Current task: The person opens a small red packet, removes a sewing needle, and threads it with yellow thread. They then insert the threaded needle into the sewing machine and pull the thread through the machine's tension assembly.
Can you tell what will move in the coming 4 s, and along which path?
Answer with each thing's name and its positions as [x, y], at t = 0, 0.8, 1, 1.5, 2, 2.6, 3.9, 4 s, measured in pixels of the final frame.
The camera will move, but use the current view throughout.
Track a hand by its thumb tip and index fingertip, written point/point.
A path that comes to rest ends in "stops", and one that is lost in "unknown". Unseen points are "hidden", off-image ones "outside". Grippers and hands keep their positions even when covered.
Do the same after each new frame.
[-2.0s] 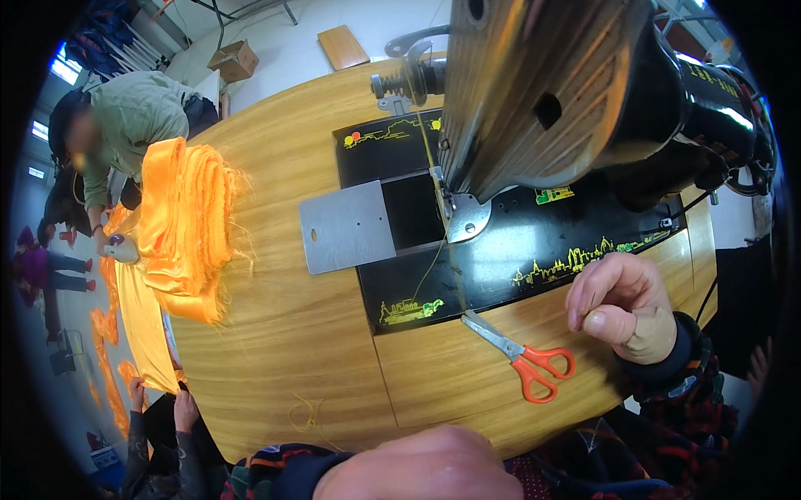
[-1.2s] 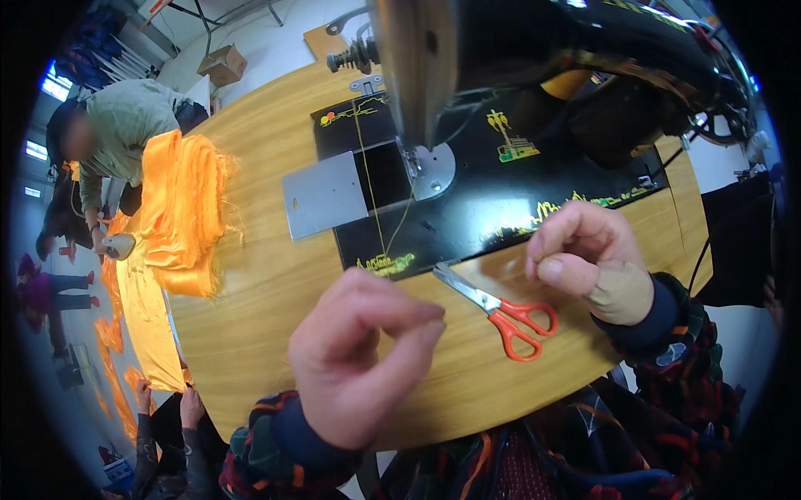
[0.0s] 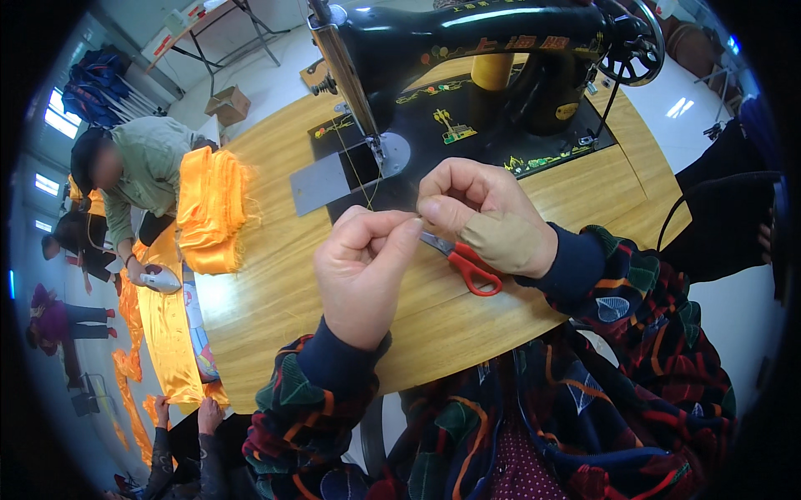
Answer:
left hand: [414, 229]/[412, 226] [399, 227]/[396, 223] [398, 230]/[394, 228] stops
right hand: [428, 204]/[425, 205] [424, 227]/[417, 220] [423, 230]/[416, 223] [424, 233]/[416, 228] stops

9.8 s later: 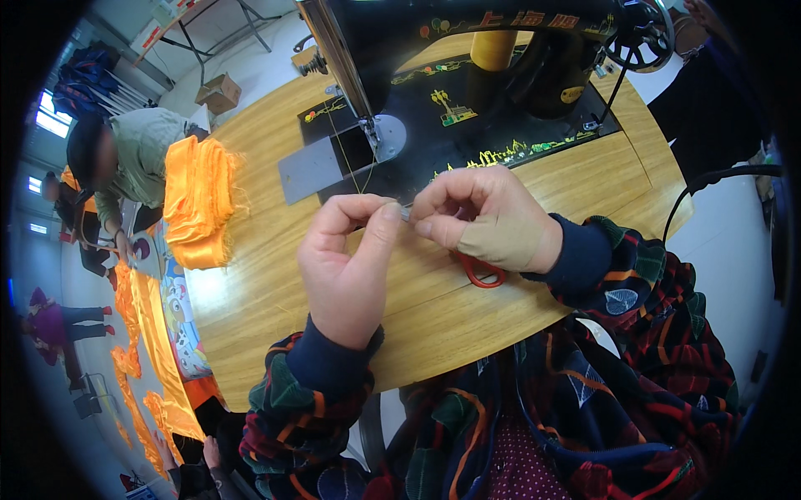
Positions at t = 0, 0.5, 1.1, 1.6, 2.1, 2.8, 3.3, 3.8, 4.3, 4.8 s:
orange-handled scissors: [466, 260] [459, 249] [462, 258] [476, 220] [434, 249] [420, 250] [431, 259] [442, 216] [433, 232] [431, 235]
sewing needle: hidden [408, 227] [411, 229] [414, 231] hidden hidden hidden [383, 227] stops
yellow thread: [359, 190] [364, 187] [365, 187] [367, 187] [352, 188] [351, 182] [366, 185] [368, 168] [360, 174] [363, 178]
right hand: [426, 229]/[420, 225] [465, 246]/[467, 226] [502, 252]/[494, 240] [503, 233]/[509, 213] [453, 249]/[458, 247] [455, 230]/[412, 253] [471, 280]/[408, 271] [467, 277]/[421, 229] [468, 271]/[427, 229] [468, 273]/[426, 232]

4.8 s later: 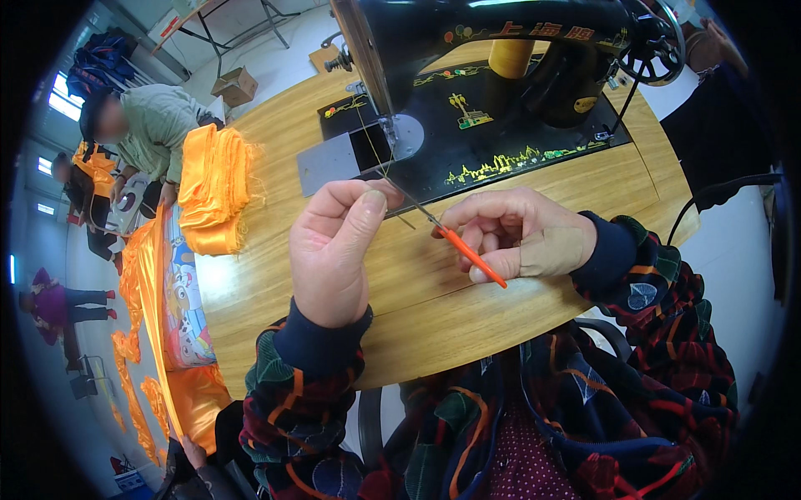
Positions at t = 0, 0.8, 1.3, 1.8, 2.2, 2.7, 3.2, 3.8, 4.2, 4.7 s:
orange-handled scissors: [446, 231] [447, 229] [445, 229] [445, 228] [445, 228] [445, 230] [444, 228] [463, 207] [506, 261] [496, 198]
sewing needle: [404, 221] [404, 220] [404, 220] [404, 222] [404, 220] [404, 219] [401, 219] [407, 221] [414, 220] [425, 233]
left hand: [371, 199]/[379, 195] [372, 197]/[381, 193] [373, 198]/[381, 195] [372, 197]/[381, 194] [371, 196]/[379, 194] [370, 197]/[378, 193] [369, 195]/[378, 191] [371, 197]/[378, 192] [380, 201]/[386, 193] [404, 214]/[407, 202]
right hand: [479, 269]/[440, 230] [479, 267]/[444, 228] [478, 270]/[443, 229] [477, 265]/[443, 230] [477, 266]/[443, 229] [477, 266]/[437, 229] [477, 263]/[441, 229] [498, 215]/[488, 203] [499, 217]/[495, 208] [436, 201]/[423, 176]

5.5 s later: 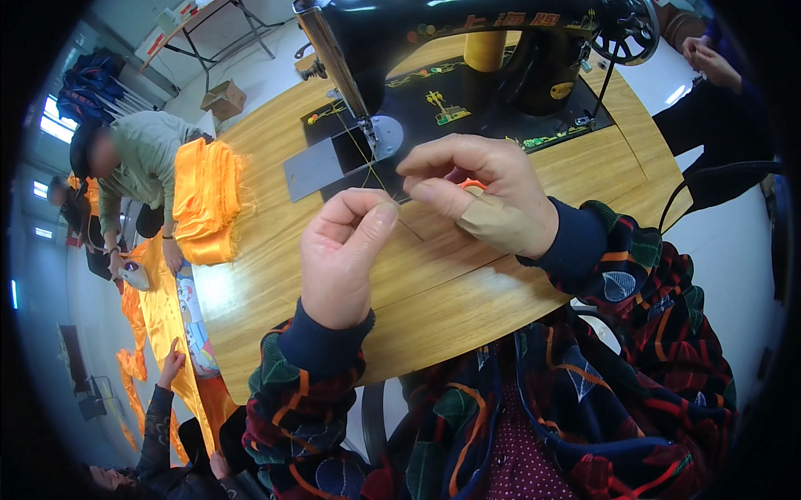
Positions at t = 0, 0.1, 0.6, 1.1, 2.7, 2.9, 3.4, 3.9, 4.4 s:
sewing needle: [411, 230] [411, 230] [411, 227] hidden [401, 204] stops
right hand: [423, 186]/[414, 173] [419, 192]/[406, 176] [425, 187]/[423, 185] [419, 237]/[411, 228] [418, 218]/[414, 212] [418, 211]/[414, 206] [418, 213]/[411, 206] [423, 195]/[420, 195] [422, 200]/[412, 195]

